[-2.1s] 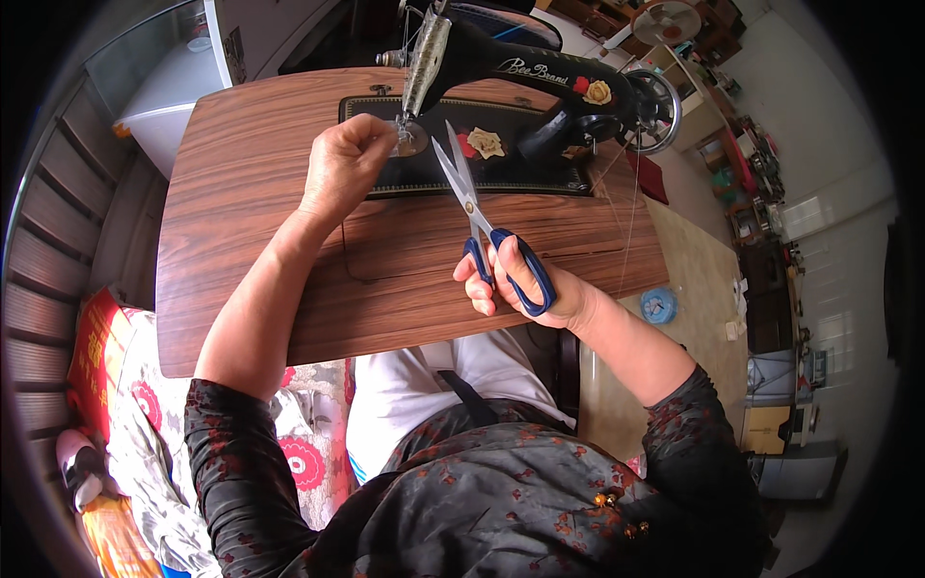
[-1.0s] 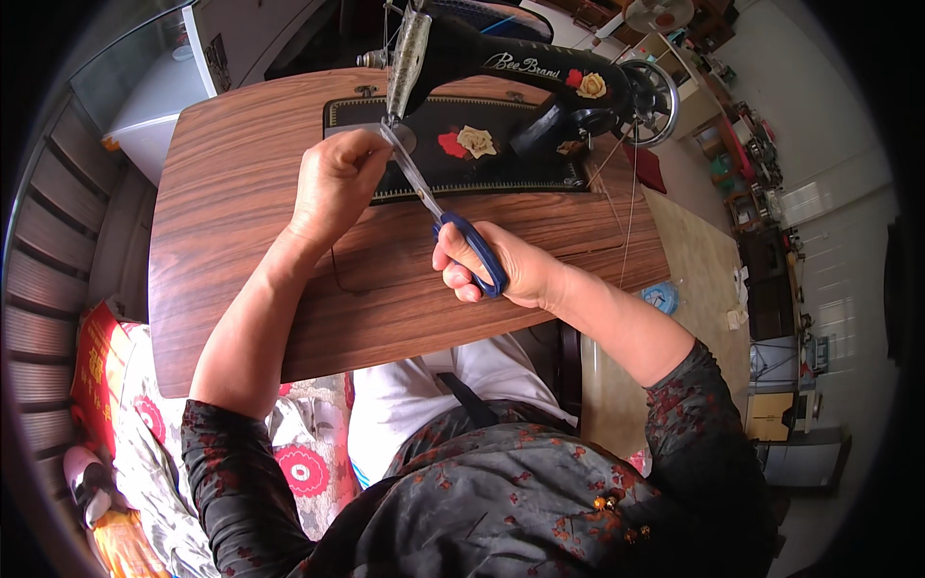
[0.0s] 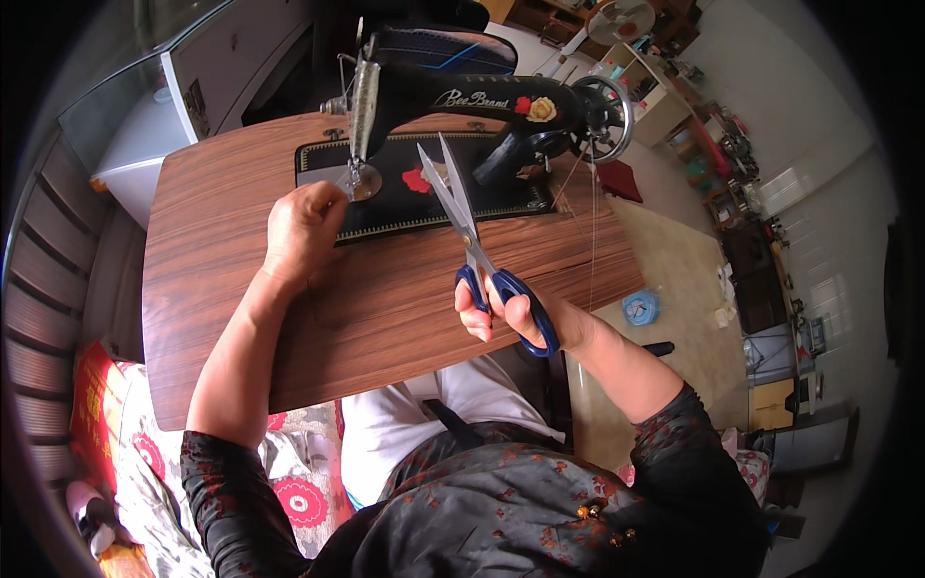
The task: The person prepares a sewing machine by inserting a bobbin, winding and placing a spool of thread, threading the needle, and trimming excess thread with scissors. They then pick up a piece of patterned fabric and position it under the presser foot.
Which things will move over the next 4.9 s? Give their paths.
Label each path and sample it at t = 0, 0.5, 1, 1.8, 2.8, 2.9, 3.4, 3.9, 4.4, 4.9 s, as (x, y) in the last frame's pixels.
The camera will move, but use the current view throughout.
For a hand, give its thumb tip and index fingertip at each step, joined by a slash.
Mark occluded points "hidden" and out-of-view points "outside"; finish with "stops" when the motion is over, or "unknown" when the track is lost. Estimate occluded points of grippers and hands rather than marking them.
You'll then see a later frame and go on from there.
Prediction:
blue-handled scissors: (478, 256) (528, 244) (652, 187) (588, 210) stops
white sewing thread: (348, 194) (351, 192) (351, 200) (346, 177) (355, 185) (353, 183) (356, 185) (363, 181) (370, 173) (372, 171)
left hand: (341, 201)/(338, 202) (340, 205)/(338, 207) (356, 235)/(355, 240) (339, 179)/(336, 183) (347, 188)/(348, 185) (347, 188)/(346, 185) (344, 190)/(344, 187) (346, 184)/(342, 185) (353, 177)/(349, 181) (355, 176)/(352, 179)
right hand: (509, 304)/(466, 312) (584, 303)/(503, 303) (640, 200)/(642, 217) (596, 214)/(606, 208) (359, 191)/(362, 189) (360, 187)/(363, 189) (363, 187)/(371, 192) (374, 181)/(382, 185) (378, 171)/(385, 174) (383, 170)/(381, 170)

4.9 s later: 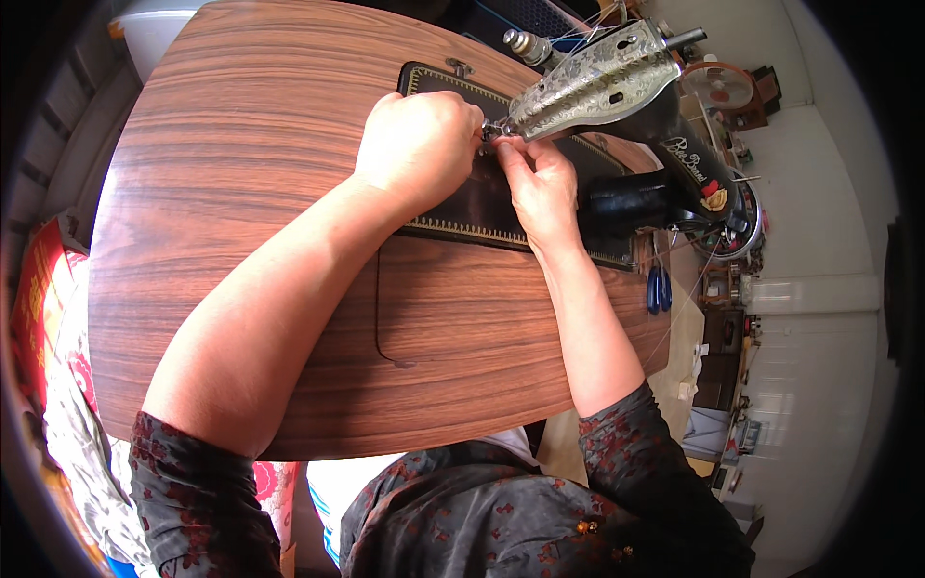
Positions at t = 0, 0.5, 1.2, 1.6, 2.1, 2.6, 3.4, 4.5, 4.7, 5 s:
white sewing thread: (488, 140) (492, 139) (489, 140) (488, 139) (487, 136) (486, 137) (509, 152) (481, 171) (480, 170) (480, 163)
left hand: (469, 136)/(460, 137) (473, 136)/(463, 137) (471, 134)/(462, 139) (470, 137)/(459, 141) (469, 139)/(459, 139) (472, 138)/(461, 139) (473, 159)/(476, 145) (469, 175)/(480, 159) (467, 173)/(472, 165) (466, 163)/(466, 161)
right hand: (501, 144)/(495, 141) (496, 143)/(501, 150) (495, 145)/(499, 149) (490, 147)/(497, 145) (486, 145)/(492, 146) (489, 149)/(498, 148) (532, 154)/(528, 158) (482, 178)/(491, 182) (485, 174)/(494, 178) (491, 164)/(495, 171)

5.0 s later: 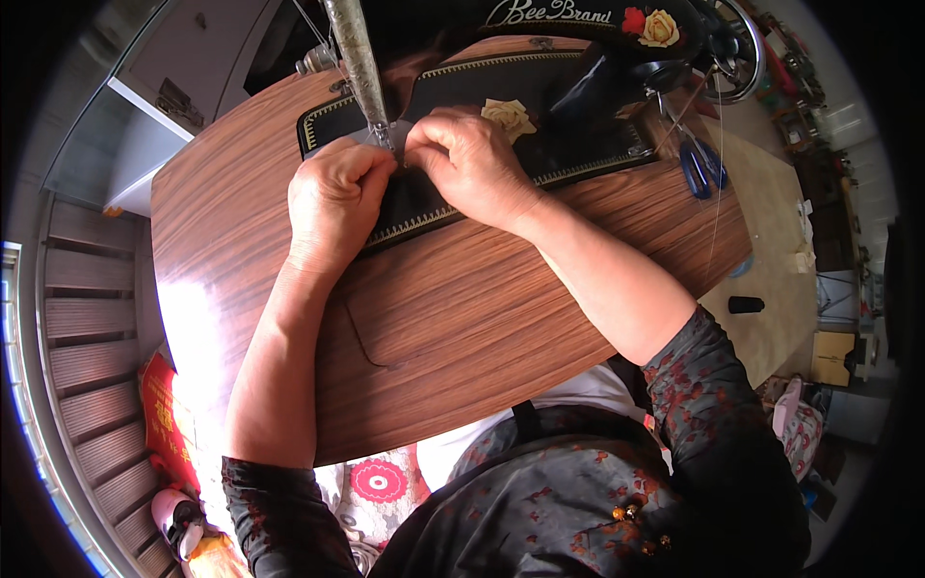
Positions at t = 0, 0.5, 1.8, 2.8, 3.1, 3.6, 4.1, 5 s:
white sewing thread: (400, 156) (398, 139) (395, 137) stops
left hand: (388, 165)/(387, 164) (371, 153)/(368, 158) unknown
right hand: (411, 150)/(418, 154) (422, 129)/(431, 132) (411, 134)/(418, 133) (415, 130)/(420, 132) (421, 126)/(425, 130) (420, 127)/(425, 131) (416, 129)/(421, 134) (408, 129)/(411, 125)

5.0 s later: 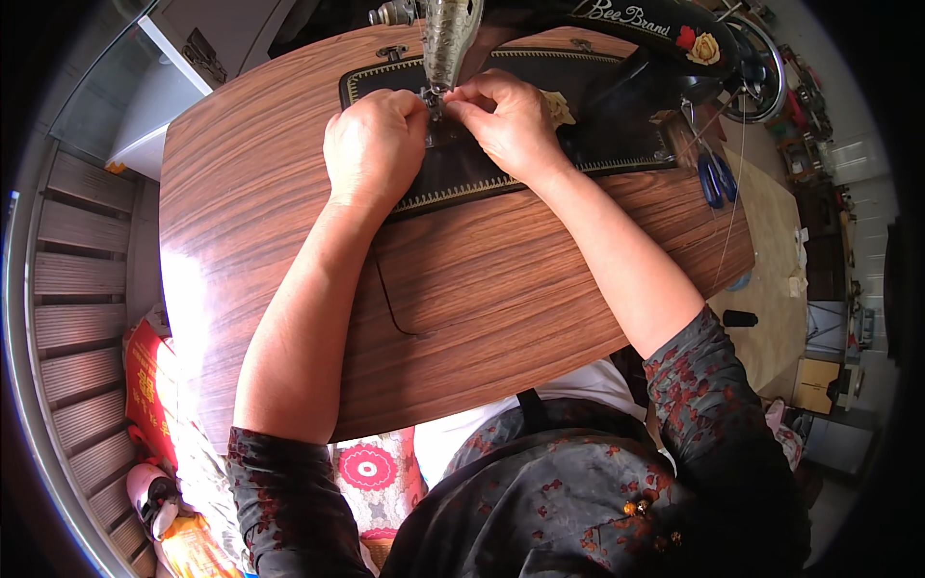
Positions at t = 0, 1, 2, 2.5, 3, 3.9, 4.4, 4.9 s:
white sewing thread: (437, 104) (435, 106) (436, 104) (458, 94) (495, 147) (438, 133) stops
left hand: (423, 112)/(417, 112) (425, 109)/(422, 111) (423, 118)/(420, 105) (433, 134)/(431, 124) (443, 156)/(448, 153) (421, 160)/(430, 157) (429, 161)/(437, 161) (435, 158)/(438, 161)
right hand: (450, 104)/(453, 101) (447, 109)/(452, 104) (452, 103)/(454, 105) (492, 83)/(492, 84) (508, 146)/(513, 154) (741, 99)/(727, 90) (770, 74)/(748, 76) (750, 101)/(735, 96)

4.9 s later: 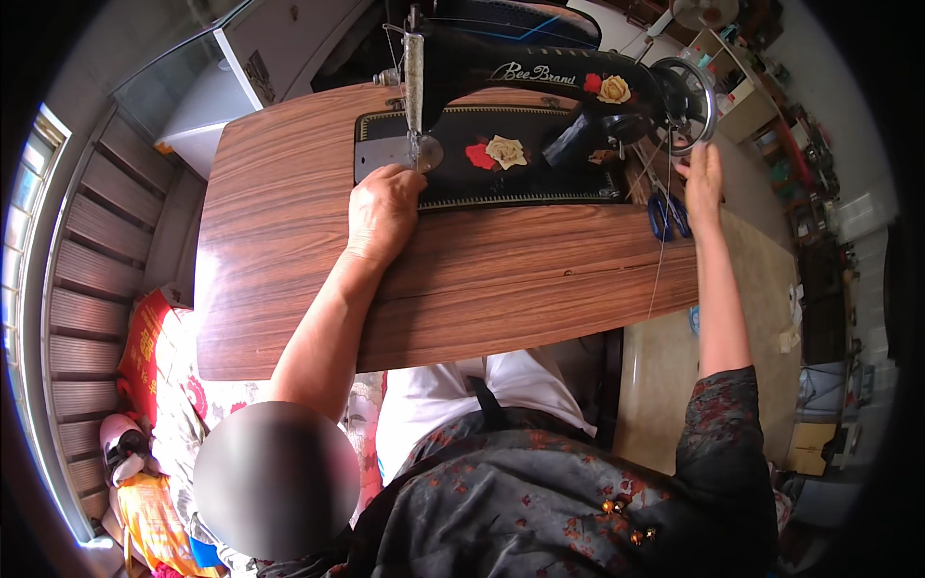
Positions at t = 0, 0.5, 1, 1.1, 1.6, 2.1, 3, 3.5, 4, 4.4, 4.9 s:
blue-handled scissors: (659, 197) (659, 197) (659, 197) (659, 197) (659, 197) (659, 197) (648, 185) (726, 213) (597, 316) (539, 350) (523, 362)
white sewing thread: (419, 163) (425, 166) (455, 185) (457, 188) (460, 196) (467, 198) (501, 181) stops
left hand: (416, 181)/(419, 184) (431, 198)/(438, 195) (483, 261)/(492, 251) (489, 271)/(498, 259) (497, 290)/(509, 275) (517, 328)/(527, 291) (478, 283)/(485, 263) (482, 273)/(490, 254) (605, 358)/(613, 316) (526, 360)/(543, 338) (525, 363)/(511, 382)
right hand: (700, 139)/(688, 137) (688, 152)/(680, 140) (715, 110)/(707, 115) (711, 132)/(698, 134) (543, 160)/(549, 144) (463, 169)/(474, 168) (651, 214)/(662, 215) (723, 241)/(709, 235) (608, 407)/(598, 400) (597, 407)/(568, 393) (584, 355)/(576, 324)

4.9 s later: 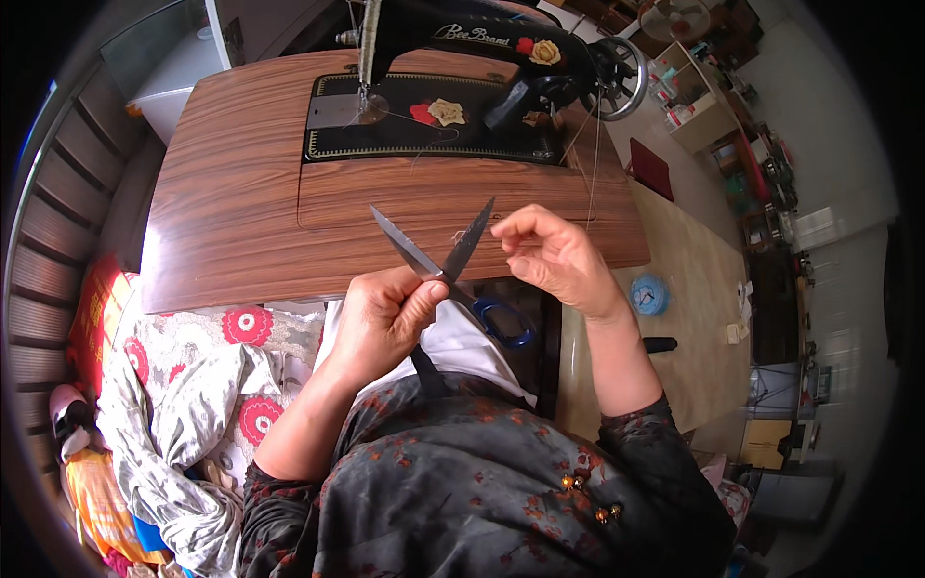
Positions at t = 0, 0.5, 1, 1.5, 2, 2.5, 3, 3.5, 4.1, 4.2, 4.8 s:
blue-handled scissors: (445, 283) (454, 290) (438, 297) (427, 335) (376, 320) (354, 321) (366, 333) (358, 314) (382, 299) (383, 304) (390, 316)
left hand: (446, 283)/(435, 310) (450, 298)/(438, 302) (440, 301)/(427, 317) (412, 302)/(419, 348) (386, 335)/(373, 350) (356, 339)/(349, 356) (371, 350)/(357, 369) (335, 291)/(361, 320) (337, 291)/(294, 249) (334, 290)/(296, 248) (330, 293)/(313, 276)
right hand: (506, 277)/(498, 249) (476, 249)/(488, 254) (549, 219)/(544, 228) (457, 262)/(405, 259) (439, 257)/(432, 251) (506, 194)/(498, 204) (431, 279)/(430, 271) (465, 208)/(437, 243) (374, 315)/(373, 312) (380, 320)/(388, 317) (382, 327)/(403, 327)

